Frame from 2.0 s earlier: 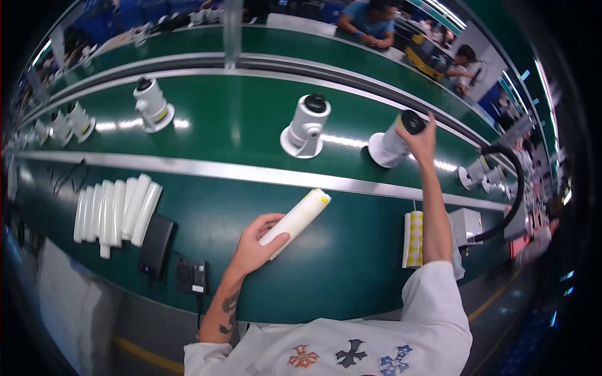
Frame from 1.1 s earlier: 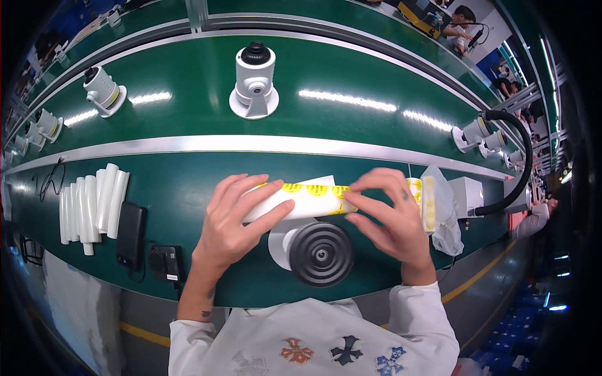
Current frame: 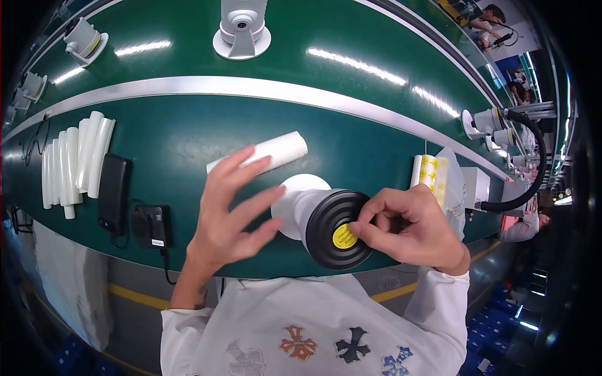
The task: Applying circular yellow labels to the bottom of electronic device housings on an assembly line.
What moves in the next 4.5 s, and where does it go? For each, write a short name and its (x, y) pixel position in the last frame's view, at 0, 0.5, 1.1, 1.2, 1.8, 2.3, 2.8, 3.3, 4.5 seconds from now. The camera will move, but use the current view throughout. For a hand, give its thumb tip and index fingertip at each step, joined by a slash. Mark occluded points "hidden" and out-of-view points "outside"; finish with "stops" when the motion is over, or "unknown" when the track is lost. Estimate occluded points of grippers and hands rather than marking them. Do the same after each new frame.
white device housing with black end: (320, 220) (323, 221) (321, 219) (320, 219) (323, 220) (323, 220) (308, 205) (286, 211) (345, 80)
rolled white sheet of yellow labels: (258, 157) (258, 157) (258, 157) (258, 157) (258, 157) (258, 157) (258, 157) (258, 157) (268, 163)
left hand: (277, 218)/(280, 188) (316, 270)/(326, 242) (320, 273)/(327, 243) (322, 272)/(327, 243) (330, 258)/(338, 225) (324, 263)/(329, 247) (255, 247)/(227, 141) (333, 190)/(350, 144) (263, 166)/(237, 115)
right hand: (358, 231)/(367, 230) (358, 225)/(365, 223) (354, 227)/(361, 219) (356, 224)/(361, 207) (349, 207)/(350, 183) (353, 267)/(340, 166) (301, 262)/(314, 218) (305, 295)/(321, 173) (351, 71)/(362, 44)

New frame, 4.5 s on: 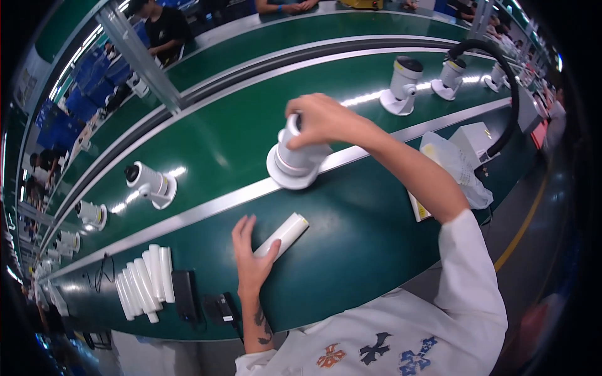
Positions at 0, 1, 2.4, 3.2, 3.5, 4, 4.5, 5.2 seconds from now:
white device housing with black end: (299, 152) (263, 142) stops
white device housing with black end: (402, 85) (389, 101) (379, 251) stops
rolled white sheet of yellow labels: (280, 239) (276, 232) (336, 201) (342, 198) (346, 200) (363, 190) (381, 186) (368, 206)
left hand: (278, 243)/(244, 216) (271, 244)/(263, 230) (312, 208)/(315, 200) (339, 223)/(293, 184) (339, 225)/(293, 194) (351, 211)/(326, 181) (377, 208)/(380, 192) (364, 223)/(353, 206)
right hand: (295, 146)/(294, 118) (386, 104)/(399, 64) (361, 212)/(344, 183) (365, 202)/(350, 166) (383, 201)/(357, 165) (393, 191)/(375, 156) (393, 189)/(389, 180) (450, 221)/(452, 215)

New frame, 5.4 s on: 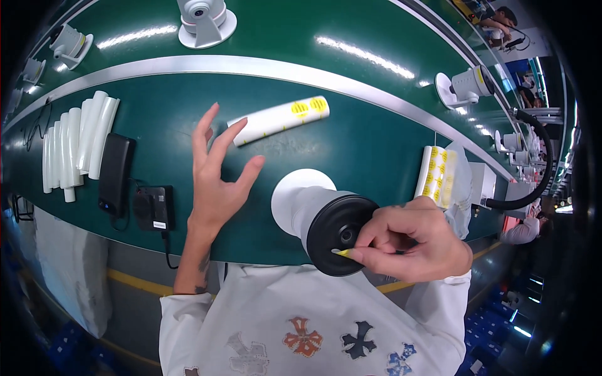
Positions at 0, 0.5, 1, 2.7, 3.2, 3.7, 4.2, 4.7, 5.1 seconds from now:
white device housing with black end: (325, 222) (335, 226) (336, 227) (353, 232) (372, 230) (398, 286) (351, 231) (400, 198) (426, 179)
left hand: (260, 162)/(247, 124) (313, 261)/(327, 241) (320, 266)/(333, 251) (343, 280)/(355, 251) (328, 280)/(348, 246) (294, 190)/(338, 178) (309, 159)/(322, 156) (301, 155)/(300, 115) (333, 132)/(338, 102)
right hand: (359, 261)/(367, 256) (367, 238)/(375, 235) (367, 239)/(376, 236) (366, 221)/(375, 185) (352, 260)/(352, 182) (373, 320)/(412, 239) (334, 254)/(361, 200) (368, 207)/(379, 147) (410, 192)/(410, 141)

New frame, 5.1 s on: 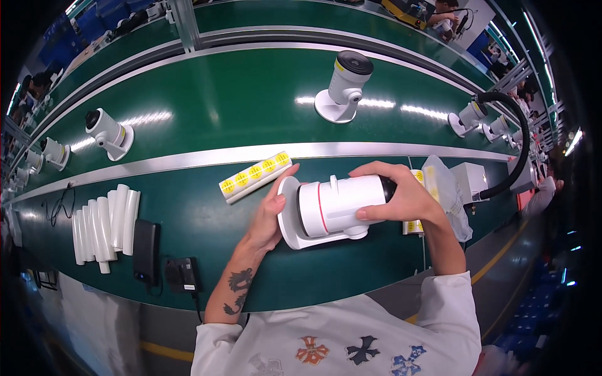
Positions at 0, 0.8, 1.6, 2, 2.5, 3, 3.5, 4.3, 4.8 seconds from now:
white device housing with black end: (334, 207) (368, 101) stops
white device housing with black end: (343, 86) (343, 86) (313, 255) (316, 251) (316, 251) (316, 251) (316, 251) (316, 251) (321, 251)
rolled white sheet of yellow labels: (256, 177) (254, 174) (297, 180) (306, 199) (296, 205) (286, 205) (286, 205) (275, 221) (275, 221)
left hand: (285, 195)/(297, 168) (245, 194)/(232, 177) (275, 203)/(264, 175) (269, 200)/(269, 185) (286, 215)/(276, 198) (285, 214)/(276, 197) (269, 211)/(255, 196) (290, 273)/(286, 254) (316, 288)/(322, 271)
right hand: (361, 219)/(354, 179) (359, 89)/(363, 53) (347, 292)/(327, 244) (348, 232)/(346, 196) (335, 206)/(332, 191) (333, 204)/(332, 192) (343, 206)/(344, 197) (352, 255)/(361, 251) (354, 253)/(360, 248)

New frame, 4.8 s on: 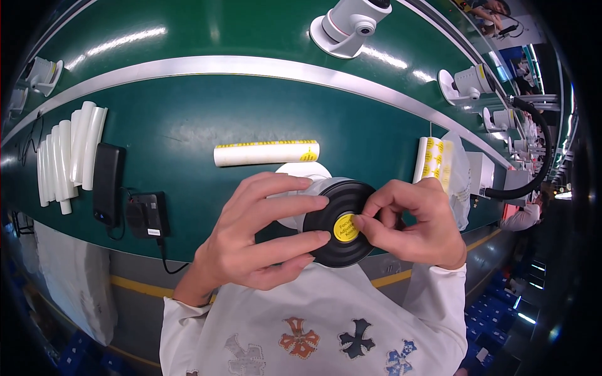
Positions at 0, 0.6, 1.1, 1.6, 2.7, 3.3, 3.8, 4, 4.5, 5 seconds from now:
white device housing with black end: (325, 214) (323, 215) (325, 212) (329, 211) (372, 235) (357, 235) (352, 188) (363, 116) outside outside
rolled white sheet of yellow labels: (266, 153) (266, 153) (266, 153) (266, 153) (266, 153) (266, 153) (266, 153) (266, 153) (271, 182) (278, 154)
left hand: (309, 257)/(320, 237) (312, 262)/(325, 243) (327, 269)/(340, 239) (331, 265)/(336, 235) (255, 207)/(309, 155) (314, 235)/(324, 168) (262, 204)/(280, 115) (238, 180)/(231, 87) (258, 200)/(250, 175) (265, 181)/(251, 154)
right hand: (362, 222)/(371, 219) (360, 223)/(369, 219) (365, 193)/(373, 160) (358, 194)/(357, 166) (412, 307)/(411, 169) (338, 264)/(345, 227) (385, 204)/(383, 124) (393, 119)/(402, 73) outside (465, 94)/(489, 48)

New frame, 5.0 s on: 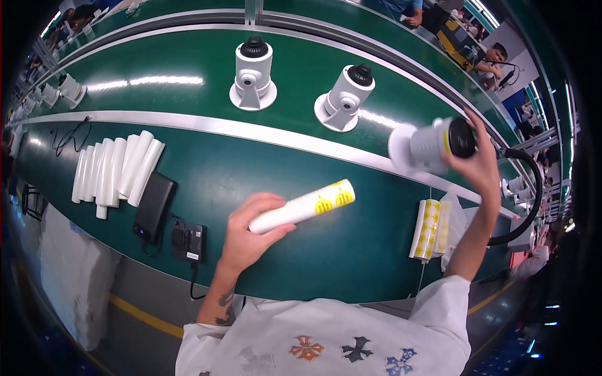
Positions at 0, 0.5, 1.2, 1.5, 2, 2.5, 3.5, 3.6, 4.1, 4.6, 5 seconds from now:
white device housing with black end: (433, 146) (342, 264) (352, 267) (352, 267) (352, 267) (352, 270) (345, 272) (345, 271) (344, 272) (342, 271) (365, 258)
rolled white sheet of yellow labels: (302, 207) (341, 201) (356, 218) (356, 217) (313, 204) stops
left hand: (290, 227)/(282, 205) (322, 215)/(328, 200) (343, 229)/(352, 213) (345, 229)/(348, 210) (296, 216)/(288, 187) (335, 302)/(348, 282) (344, 309)/(355, 287) (344, 311)/(356, 288) (348, 308)/(352, 278) (349, 303)/(356, 287) (328, 295)/(325, 231)
right hand: (447, 155)/(465, 110) (357, 302)/(338, 257) (394, 229)/(392, 219) (394, 229)/(396, 221) (382, 297)/(389, 288) (379, 275)/(386, 274) (377, 273)/(381, 261) (380, 264)/(384, 242) (372, 261)/(371, 241) (371, 289)/(374, 236) (375, 284)/(379, 222)

